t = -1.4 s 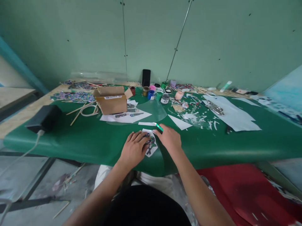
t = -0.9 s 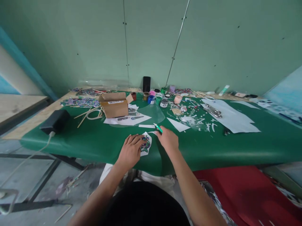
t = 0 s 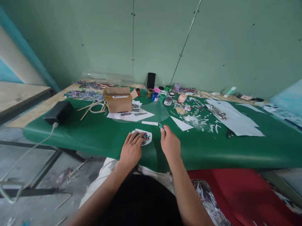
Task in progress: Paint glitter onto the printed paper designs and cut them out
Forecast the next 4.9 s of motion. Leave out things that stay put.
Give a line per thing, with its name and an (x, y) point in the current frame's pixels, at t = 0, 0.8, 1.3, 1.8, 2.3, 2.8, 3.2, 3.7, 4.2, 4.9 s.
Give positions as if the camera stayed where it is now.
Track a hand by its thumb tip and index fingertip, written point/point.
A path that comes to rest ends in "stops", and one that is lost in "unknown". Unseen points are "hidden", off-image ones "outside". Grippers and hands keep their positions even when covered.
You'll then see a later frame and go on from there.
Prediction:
printed paper figure cutout: (144, 137) (140, 137) (141, 137) (143, 138) (144, 138) (144, 138) (143, 140) (140, 141) stops
green craft knife: (161, 126) hidden hidden hidden hidden (153, 128) (150, 127) (154, 126) hidden hidden
left hand: (139, 143)/(145, 140) (137, 144)/(144, 141) (137, 143)/(144, 136) (138, 143)/(145, 136) (138, 143)/(146, 136) (137, 144)/(145, 137) (135, 145)/(144, 139) (134, 144)/(143, 142) stops
right hand: (161, 130)/(161, 127) (145, 131)/(144, 132) (148, 132)/(149, 135) (153, 135)/(152, 137) (157, 139)/(156, 138) (152, 132)/(154, 129) (146, 131)/(150, 127) (154, 127)/(155, 126) (143, 129)/(142, 129) (141, 130)/(142, 132)

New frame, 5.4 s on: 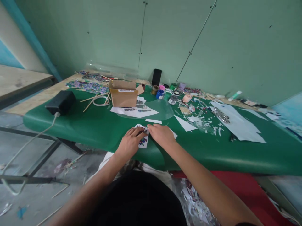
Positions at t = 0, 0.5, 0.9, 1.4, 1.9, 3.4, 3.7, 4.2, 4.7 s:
printed paper figure cutout: (143, 138) (143, 138) (142, 140) (140, 139) (138, 134) (137, 121) stops
thin white paper sliver: hidden (151, 133) (153, 131) (156, 128) (158, 126) (169, 118) stops
left hand: (135, 138)/(147, 135) (135, 138)/(147, 134) (133, 139)/(145, 137) (133, 138)/(143, 138) (130, 135)/(142, 134) (132, 126)/(138, 128) (129, 127)/(138, 127) stops
right hand: (150, 129)/(150, 130) (156, 131)/(156, 132) (143, 125)/(147, 121) (146, 125)/(148, 123) (161, 124)/(160, 122) (148, 125)/(145, 125) (146, 127)/(143, 126) stops

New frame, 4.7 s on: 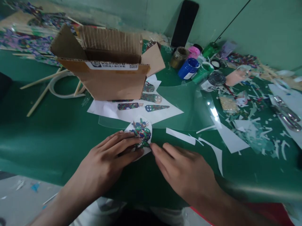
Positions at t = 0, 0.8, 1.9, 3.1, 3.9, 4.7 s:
printed paper figure cutout: (141, 136) (138, 136) (144, 143) (143, 143) (150, 149) (150, 150)
green craft knife: hidden hidden hidden (162, 149) (157, 143) (156, 142)
small triangular white paper scrap: hidden hidden hidden (158, 140) (166, 136) (166, 136)
left hand: (125, 155)/(145, 152) (133, 156)/(148, 150) (147, 160)/(155, 149) (141, 159)/(151, 151) (145, 158)/(155, 146) (145, 159)/(153, 147)
right hand: (161, 155)/(151, 146) (173, 157)/(164, 149) (167, 147)/(157, 138) (168, 153)/(158, 142) (166, 145)/(159, 141) (166, 146)/(159, 141)

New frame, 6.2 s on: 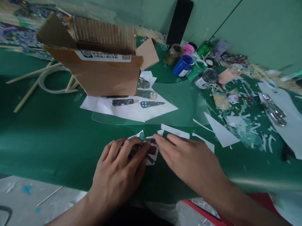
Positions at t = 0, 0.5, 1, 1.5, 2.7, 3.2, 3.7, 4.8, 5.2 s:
green craft knife: hidden hidden hidden hidden (164, 138) (164, 143) hidden hidden (175, 145)
left hand: (140, 154)/(149, 144) (140, 155)/(149, 144) (140, 154)/(150, 144) (139, 155)/(151, 144) (138, 156)/(152, 146) (142, 155)/(154, 143) (141, 154)/(155, 142) (137, 154)/(151, 152) (138, 153)/(151, 150)
right hand: (165, 145)/(155, 136) (170, 146)/(157, 136) (171, 143)/(159, 135) (171, 135)/(157, 132) (171, 141)/(162, 133) (169, 145)/(162, 137) (172, 149)/(163, 138) (182, 150)/(164, 139) (178, 150)/(169, 142)

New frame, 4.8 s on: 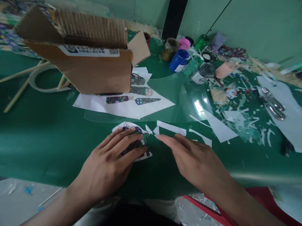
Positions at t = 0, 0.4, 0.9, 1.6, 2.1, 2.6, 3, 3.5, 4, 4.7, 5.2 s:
printed paper figure cutout: (135, 142) (135, 142) (139, 146) (139, 145) (138, 145) (133, 138) (133, 138) (138, 139) (141, 141) (139, 144) (148, 158)
green craft knife: hidden (170, 142) (159, 142) (165, 138) (174, 141) (165, 144) (165, 145) (169, 140) (158, 142) (164, 137) (151, 140)
left hand: (131, 152)/(146, 150) (132, 151)/(145, 147) (135, 153)/(146, 143) (134, 153)/(145, 142) (131, 152)/(146, 143) (125, 147)/(145, 145) (126, 147)/(145, 144) (133, 148)/(142, 138) (139, 149)/(143, 137) (139, 152)/(146, 142) (141, 160)/(148, 144)
right hand: (177, 147)/(159, 136) (173, 147)/(164, 139) (164, 143)/(156, 137) (162, 143)/(154, 137) (170, 145)/(162, 139) (162, 147)/(153, 143) (162, 148)/(153, 141) (174, 144)/(168, 137) (163, 144)/(156, 141) (167, 139)/(160, 134) (155, 139)/(149, 134)

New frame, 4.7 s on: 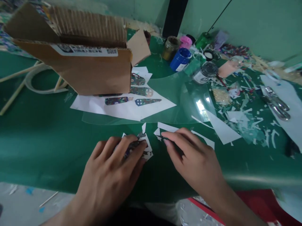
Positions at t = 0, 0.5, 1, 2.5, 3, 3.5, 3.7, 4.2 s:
printed paper figure cutout: (140, 148) (149, 161) (148, 161) (138, 152) stops
green craft knife: (166, 139) (152, 143) (151, 142) hidden (154, 143) (149, 143) (149, 143) (160, 143)
left hand: (140, 155)/(147, 145) (142, 163)/(149, 147) (141, 163)/(148, 146) (124, 159)/(145, 151) (126, 158)/(142, 153) (126, 157)/(144, 149) stops
right hand: (169, 141)/(161, 136) (157, 141)/(150, 136) (155, 142)/(148, 136) (161, 157)/(151, 153) (163, 147)/(157, 143) (158, 147)/(152, 143) (158, 147)/(152, 143) (164, 151)/(154, 144)

